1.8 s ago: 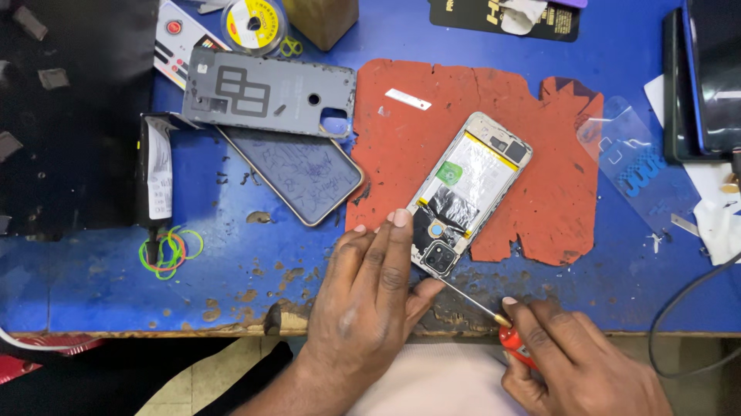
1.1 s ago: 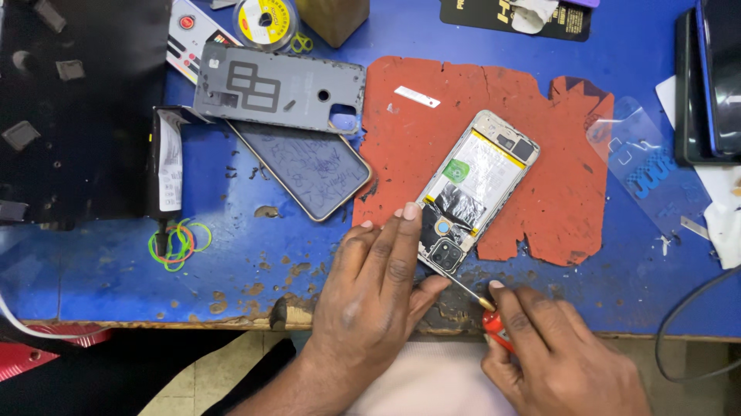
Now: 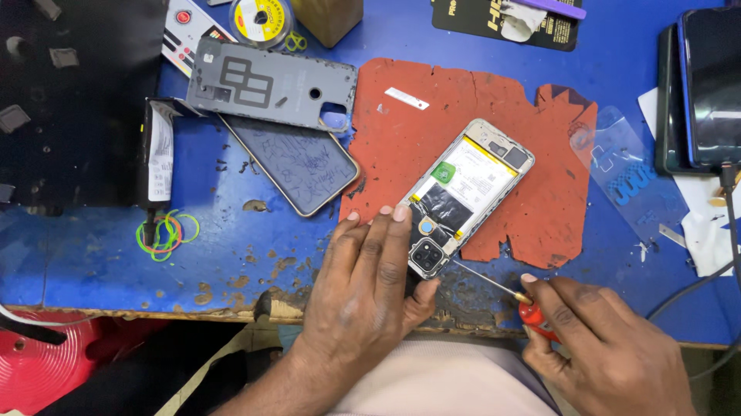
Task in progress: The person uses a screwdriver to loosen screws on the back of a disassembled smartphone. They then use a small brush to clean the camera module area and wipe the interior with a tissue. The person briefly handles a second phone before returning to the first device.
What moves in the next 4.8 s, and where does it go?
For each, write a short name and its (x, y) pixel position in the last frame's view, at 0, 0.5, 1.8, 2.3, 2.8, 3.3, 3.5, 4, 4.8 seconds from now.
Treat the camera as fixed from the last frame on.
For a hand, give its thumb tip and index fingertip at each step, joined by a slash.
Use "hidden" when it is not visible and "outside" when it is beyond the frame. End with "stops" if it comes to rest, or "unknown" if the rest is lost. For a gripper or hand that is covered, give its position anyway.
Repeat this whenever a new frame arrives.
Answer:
opened smartphone with exposed battery: (463, 198) (468, 203) (455, 204) (406, 192) (403, 203) (471, 262) (467, 255) (464, 250) (460, 246)
red-handled soldering iron: (535, 319) (529, 324) (521, 327) (507, 298) (531, 281) (551, 304) (540, 303) (528, 311) (535, 308)
left hand: (436, 278)/(394, 209) (438, 280)/(397, 210) (425, 285)/(397, 220) (387, 277)/(350, 212) (399, 299)/(358, 221) (409, 289)/(421, 214) (411, 285)/(416, 199) (407, 284)/(409, 196) (405, 279)/(409, 193)
right hand: (538, 330)/(537, 280) (538, 335)/(527, 285) (532, 344)/(522, 290) (509, 298)/(500, 266) (510, 282)/(501, 242) (554, 316)/(551, 272) (541, 320)/(532, 270) (533, 322)/(522, 273) (545, 324)/(529, 271)

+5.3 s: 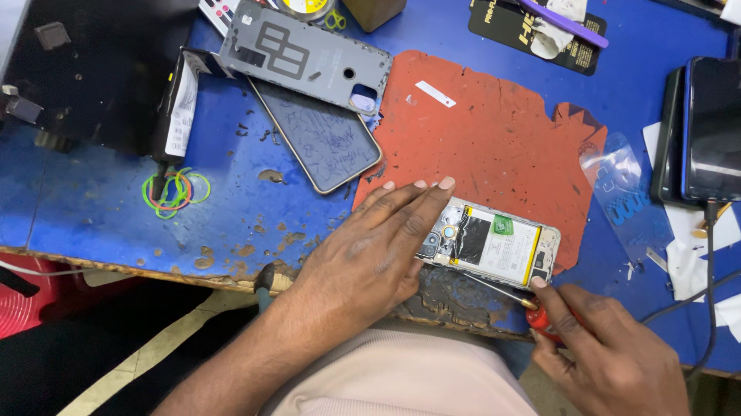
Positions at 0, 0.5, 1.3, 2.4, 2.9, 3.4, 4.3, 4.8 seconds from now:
opened smartphone with exposed battery: (483, 240) (492, 246) (523, 205) (638, 213) (565, 166) (558, 166) stops
red-handled soldering iron: (541, 319) (559, 329) (652, 319) (683, 253) (615, 196) (623, 210) (663, 234) (660, 229)
left hand: (414, 270)/(441, 180) (418, 270)/(444, 181) (514, 302)/(493, 247) (596, 249)/(631, 169) (572, 204)/(576, 122) (561, 200)/(559, 129) (552, 215)/(531, 125) (554, 213)/(533, 118)
right hand: (546, 336)/(544, 284) (563, 343)/(562, 292) (627, 329)/(664, 277) (675, 274)/(684, 223) (617, 216)/(617, 166) (632, 225)/(626, 177) (676, 250)/(663, 204) (672, 244)/(660, 194)

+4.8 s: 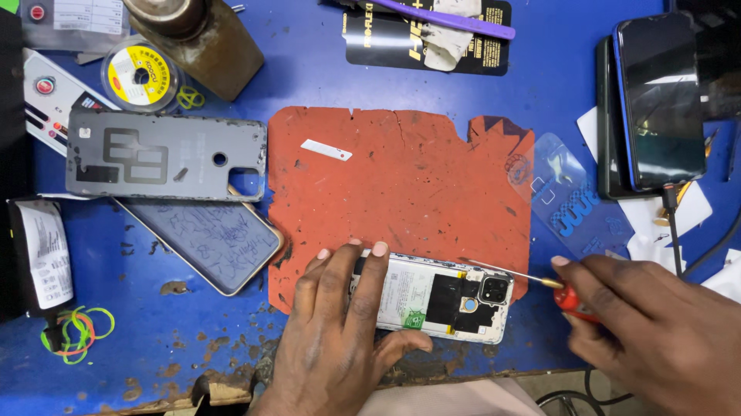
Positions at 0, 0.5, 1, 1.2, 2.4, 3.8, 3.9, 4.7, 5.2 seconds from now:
opened smartphone with exposed battery: (419, 296) (418, 294) (414, 293) (414, 293) (411, 289) (405, 289) (404, 288) (399, 285) (396, 286)
red-handled soldering iron: (571, 302) (605, 314) (581, 310) (567, 303) (547, 303) (506, 295) (501, 294) (493, 292) (471, 290)
left hand: (428, 346)/(376, 248) (428, 348)/(373, 249) (426, 347)/(371, 248) (424, 344)/(370, 245) (418, 341)/(361, 241) (402, 339)/(344, 237) (401, 339)/(343, 237) (385, 336)/(328, 235) (378, 341)/(326, 238)
right hand: (587, 316)/(565, 261) (616, 327)/(596, 269) (597, 316)/(575, 268) (584, 317)/(563, 268) (562, 316)/(543, 268) (515, 314)/(502, 258) (510, 314)/(498, 258) (512, 309)/(486, 256) (481, 309)/(471, 255)

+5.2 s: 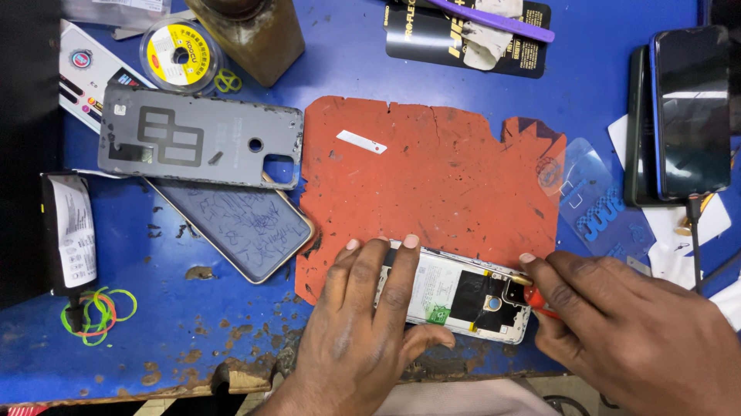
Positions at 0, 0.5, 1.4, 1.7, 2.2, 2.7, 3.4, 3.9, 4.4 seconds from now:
opened smartphone with exposed battery: (443, 291) (442, 292) (456, 304) (471, 332) (471, 332) (471, 332) (458, 337) (450, 301) (435, 299)
red-handled soldering iron: (537, 299) (524, 297) (522, 384) outside outside outside outside stops
purple toothbrush: (472, 15) (472, 15) (472, 15) (472, 15) (472, 15) (472, 15) (502, 90) (497, 212) (507, 246)
left hand: (453, 346)/(408, 241) (451, 349)/(407, 245) (429, 404)/(428, 390) outside outside/(351, 403) outside outside/(399, 395) outside/(391, 392) (378, 403)/(377, 368)
right hand: (544, 318)/(537, 265) (523, 328)/(525, 260) (551, 415)/(544, 383) outside outside outside (526, 251)/(521, 231) (428, 367)/(396, 361) (452, 315)/(438, 310)

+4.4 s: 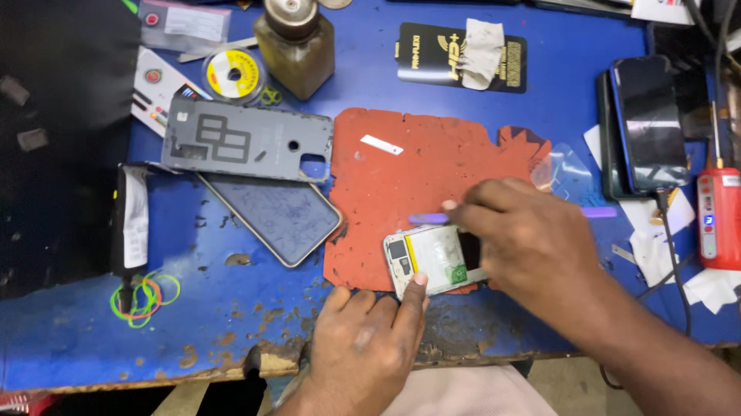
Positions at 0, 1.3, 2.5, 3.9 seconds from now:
opened smartphone with exposed battery: (454, 253) (466, 253) (481, 267) (484, 276)
purple toothbrush: (512, 215) (624, 247) (523, 336) (648, 215)
left hand: (418, 310)/(418, 278) (454, 302)/(448, 274) (444, 330)/(448, 295) (329, 312)/(317, 330)
right hand: (479, 231)/(468, 227) (623, 243)/(599, 223) (534, 358)/(518, 324) (660, 234)/(662, 201)

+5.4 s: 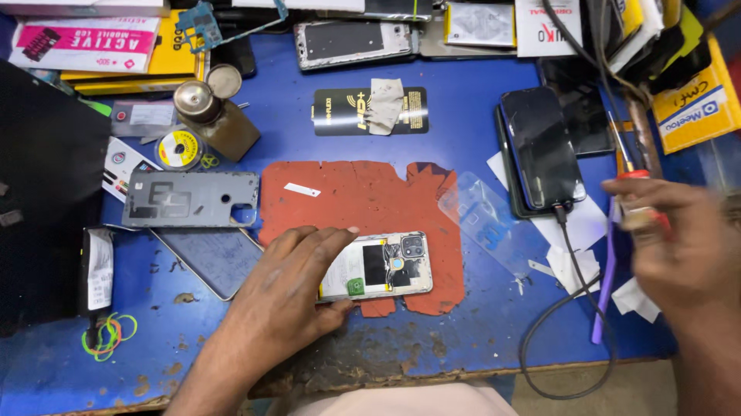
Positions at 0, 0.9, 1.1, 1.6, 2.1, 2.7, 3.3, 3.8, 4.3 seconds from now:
opened smartphone with exposed battery: (366, 267) (301, 267) (301, 267) (300, 240) (325, 251) (327, 259) stops
small gold screwdriver: (631, 214) (342, 233) (327, 233) (315, 212) (329, 210) (334, 221) (363, 206) (360, 204) (345, 219)
left hand: (343, 309)/(348, 230) (210, 149)/(208, 177) (276, 159)/(249, 190) (309, 210)/(316, 192) (335, 238)/(339, 211) (334, 244)/(344, 214) (333, 222)/(335, 215) (319, 210)/(317, 205) (286, 199)/(299, 193)
right hand: (631, 208)/(616, 198) (352, 230)/(349, 210) (331, 248)/(322, 224) (352, 217)/(306, 199) (361, 217)/(326, 203) (358, 225)/(330, 205) (367, 208)/(354, 176) (365, 206)/(348, 172) (373, 220)/(340, 209)

